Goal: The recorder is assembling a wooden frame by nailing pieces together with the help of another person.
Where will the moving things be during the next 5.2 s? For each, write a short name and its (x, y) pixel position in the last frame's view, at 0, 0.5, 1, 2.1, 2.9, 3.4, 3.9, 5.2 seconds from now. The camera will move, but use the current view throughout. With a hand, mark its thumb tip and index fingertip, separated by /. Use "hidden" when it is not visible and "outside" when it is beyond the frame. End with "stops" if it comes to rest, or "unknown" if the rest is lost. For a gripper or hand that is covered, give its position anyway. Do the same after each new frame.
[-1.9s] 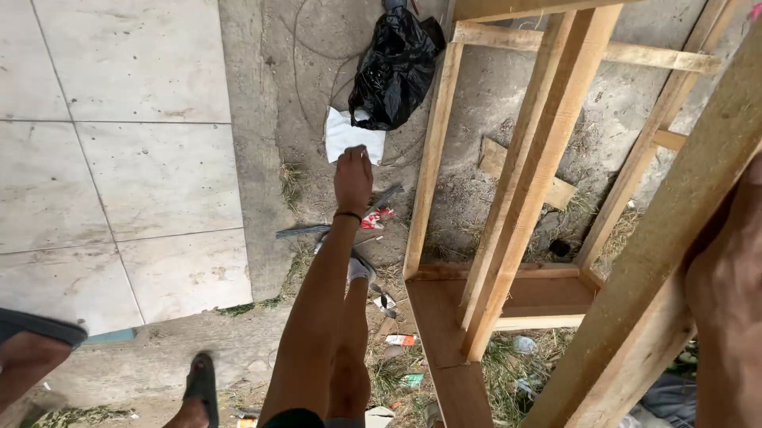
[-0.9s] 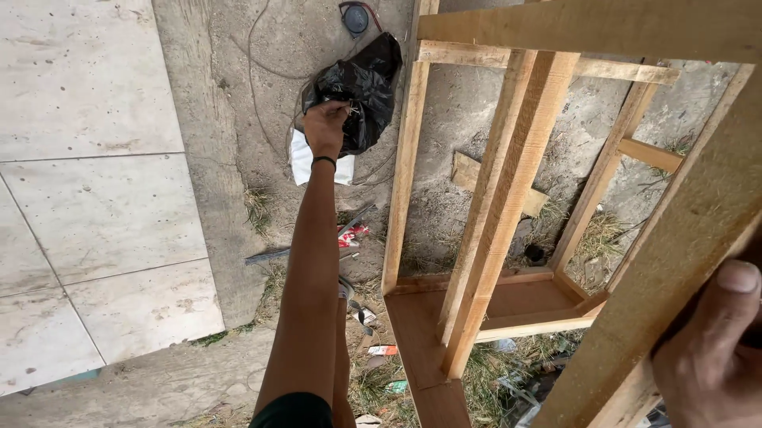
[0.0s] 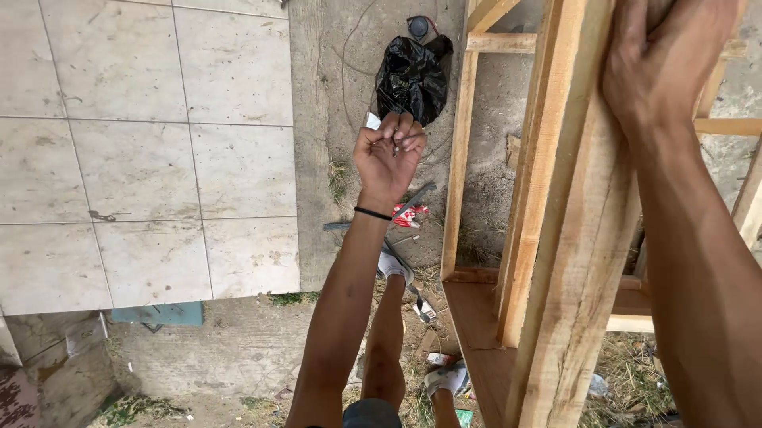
hammer with wooden handle: hidden outside outside outside outside outside outside (671, 387)
handful of nails: (396, 144) outside hidden hidden hidden hidden hidden hidden
metal nail: hidden hidden hidden hidden hidden hidden outside (701, 359)
left hand: (383, 133)/(385, 143) outside outside (690, 380)/(684, 402) outside outside/(748, 391) (727, 352)/(718, 344) (670, 327)/(667, 324)
right hand: (644, 11)/outside outside outside outside outside outside outside (676, 397)/(660, 382)

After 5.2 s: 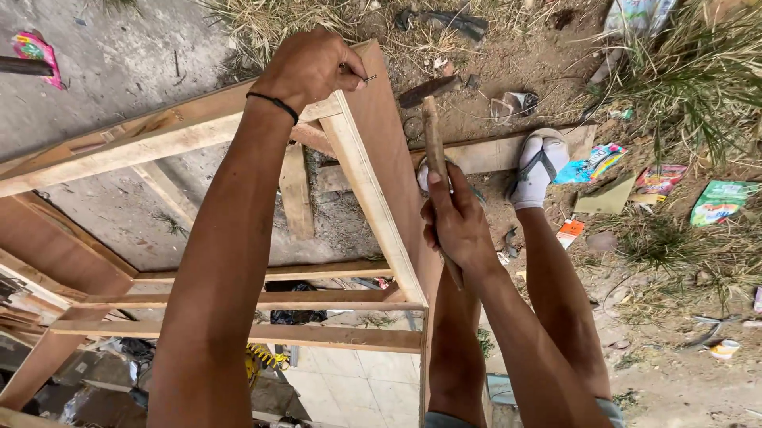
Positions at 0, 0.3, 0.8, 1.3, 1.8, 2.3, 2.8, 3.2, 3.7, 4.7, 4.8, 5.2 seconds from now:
hammer with wooden handle: (435, 149) (418, 131) (417, 125) (421, 132) (426, 129) (377, 165) (527, 177) (379, 141) (373, 145) (366, 134) (407, 122) (424, 174)
metal nail: (368, 80) (366, 81) (364, 83) (361, 88) (347, 85) (347, 85) (347, 85) (347, 85) (347, 85) hidden hidden hidden
left hand: (358, 89)/(359, 80) (359, 87)/(363, 76) (353, 92)/(359, 83) (354, 93)/(355, 84) (319, 53)/(315, 71) (242, 73)/(254, 69) (246, 69)/(259, 78) (255, 71)/(260, 93) (261, 80)/(267, 91) (255, 78)/(265, 94) (251, 80)/(261, 95) (255, 78)/(260, 87)
right hand: (435, 177)/(426, 181) (416, 159)/(414, 154) (417, 151)/(401, 177) (412, 156)/(397, 180) (415, 158)/(394, 182) (390, 185)/(373, 204) (433, 182)/(406, 189) (386, 168)/(372, 189) (365, 174)/(355, 196) (385, 160)/(372, 186) (401, 151)/(386, 176) (402, 197)/(401, 214)

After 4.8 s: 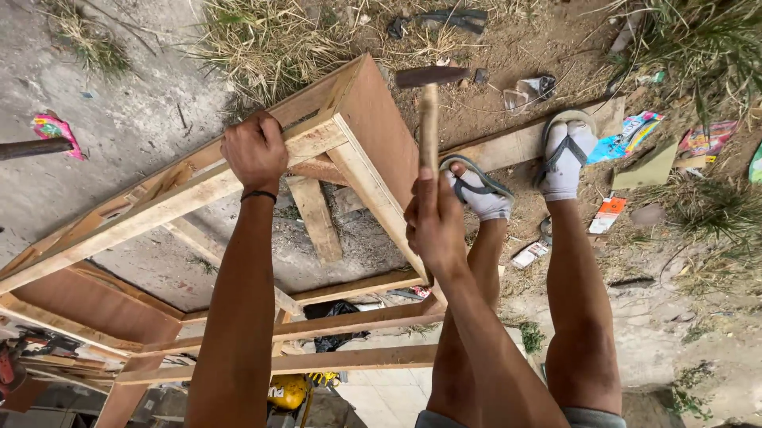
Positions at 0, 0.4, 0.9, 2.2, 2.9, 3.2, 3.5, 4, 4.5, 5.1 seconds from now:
hammer with wooden handle: (429, 140) (456, 191) (472, 250) (487, 130) (460, 176) (452, 164) (447, 160) (459, 142) (438, 156) (497, 155)
metal nail: hidden hidden hidden (420, 132) (369, 104) (369, 103) (370, 103) (368, 106) (368, 106) (357, 120)
left hand: (260, 123)/(272, 135) (265, 123)/(271, 130) (413, 265)/(428, 251) (426, 151)/(424, 138) (374, 120)/(379, 108) (371, 119)/(376, 106) (373, 119)/(377, 106) (373, 118)/(377, 105) (376, 117)/(377, 106) (276, 106)/(290, 119)
right hand: (428, 173)/(416, 198) (437, 220)/(438, 236) (459, 294)/(475, 278) (470, 168)/(471, 180) (451, 205)/(452, 208) (448, 196)/(443, 204) (447, 190)/(436, 202) (448, 175)/(427, 201) (432, 185)/(416, 211) (459, 210)/(439, 211)

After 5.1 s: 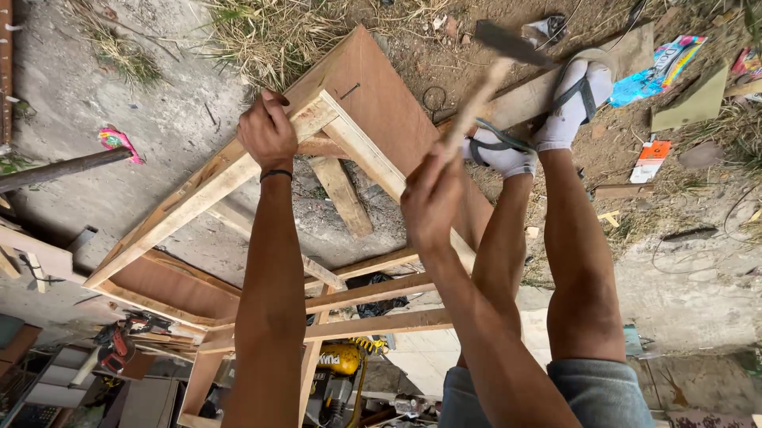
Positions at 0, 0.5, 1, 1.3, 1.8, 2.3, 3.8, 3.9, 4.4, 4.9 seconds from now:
hammer with wooden handle: (474, 107) (527, 81) (405, 122) (378, 150) (377, 139) (419, 154) (621, 269) (630, 260) (585, 222) (574, 211)
metal nail: hidden hidden hidden hidden hidden hidden hidden (613, 281) (580, 247) (537, 239)
left hand: (266, 90)/(284, 100) (266, 97)/(280, 105) (272, 97)/(283, 105) (272, 93)/(284, 102) (269, 98)/(280, 104) (271, 103)/(281, 104) (554, 241)/(572, 248) (541, 230)/(568, 243) (585, 277)/(591, 260) (549, 254)/(543, 242)
right hand: (441, 166)/(425, 170) (463, 133)/(446, 152) (416, 155)/(410, 176) (388, 170)/(381, 192) (397, 170)/(397, 183) (415, 178)/(414, 206) (631, 311)/(640, 302) (637, 303)/(643, 285) (596, 268)/(614, 264) (570, 253)/(577, 248)

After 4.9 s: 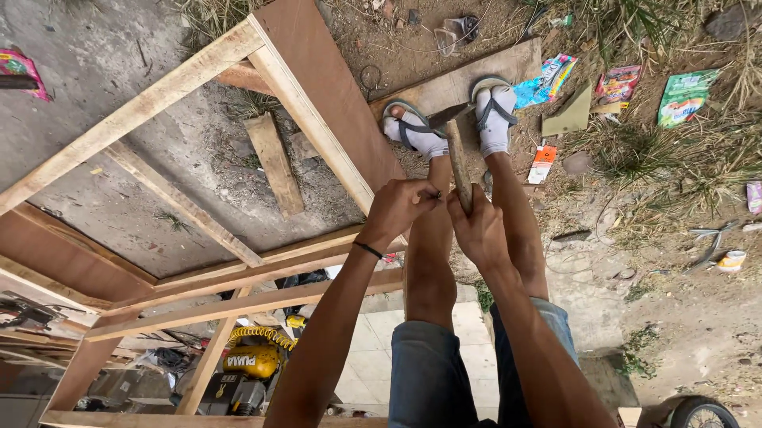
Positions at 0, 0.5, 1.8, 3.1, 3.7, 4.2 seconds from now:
hammer with wooden handle: (458, 164) (422, 163) (340, 50) (327, 84) (337, 106) (320, 110)
metal nail: (433, 196) (301, 45) (301, 44) (294, 56) hidden hidden
left hand: (438, 202)/(435, 194) (304, 57)/(301, 48) (296, 47)/(294, 38) outside/(239, 3) outside outside
right hand: (452, 199)/(460, 199) (412, 193)/(421, 193) (342, 78)/(350, 103) (333, 106)/(339, 125) (335, 121)/(342, 127) (326, 120)/(332, 124)

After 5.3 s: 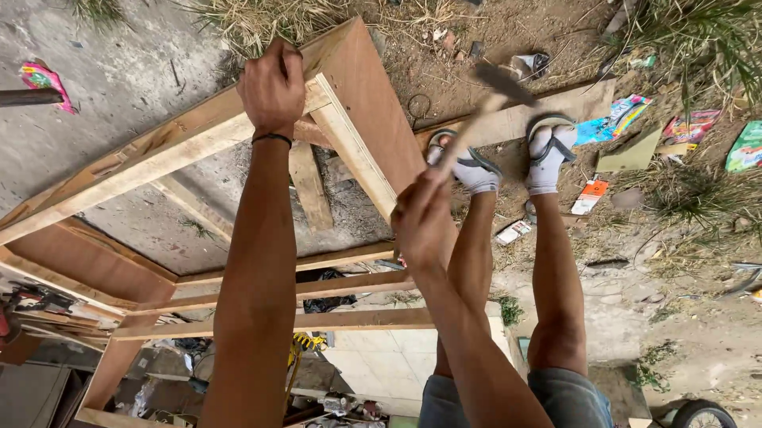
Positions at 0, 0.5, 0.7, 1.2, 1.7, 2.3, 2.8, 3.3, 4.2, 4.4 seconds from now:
hammer with wooden handle: (458, 140) (405, 193) (469, 246) (539, 297) (543, 323) (554, 346) (528, 327) (549, 322) (494, 293) (494, 292)
metal nail: hidden hidden hidden hidden hidden hidden (496, 324) (467, 255) stops
left hand: (287, 60)/(293, 68) (284, 55)/(288, 61) (307, 108)/(319, 108) (518, 301)/(516, 276) (517, 328)/(516, 304) (475, 317)/(482, 300) (498, 323)/(494, 312) (465, 261)/(466, 253) (460, 265)/(460, 257) (461, 265)/(460, 257)
right hand: (408, 189)/(399, 203) (404, 215)/(400, 239) (449, 276)/(450, 289) (535, 333)/(546, 318) (539, 357)/(551, 346) (526, 367)/(525, 370) (513, 348)/(510, 357) (536, 340)/(530, 339) (496, 315)/(490, 312) (498, 312)/(489, 314)

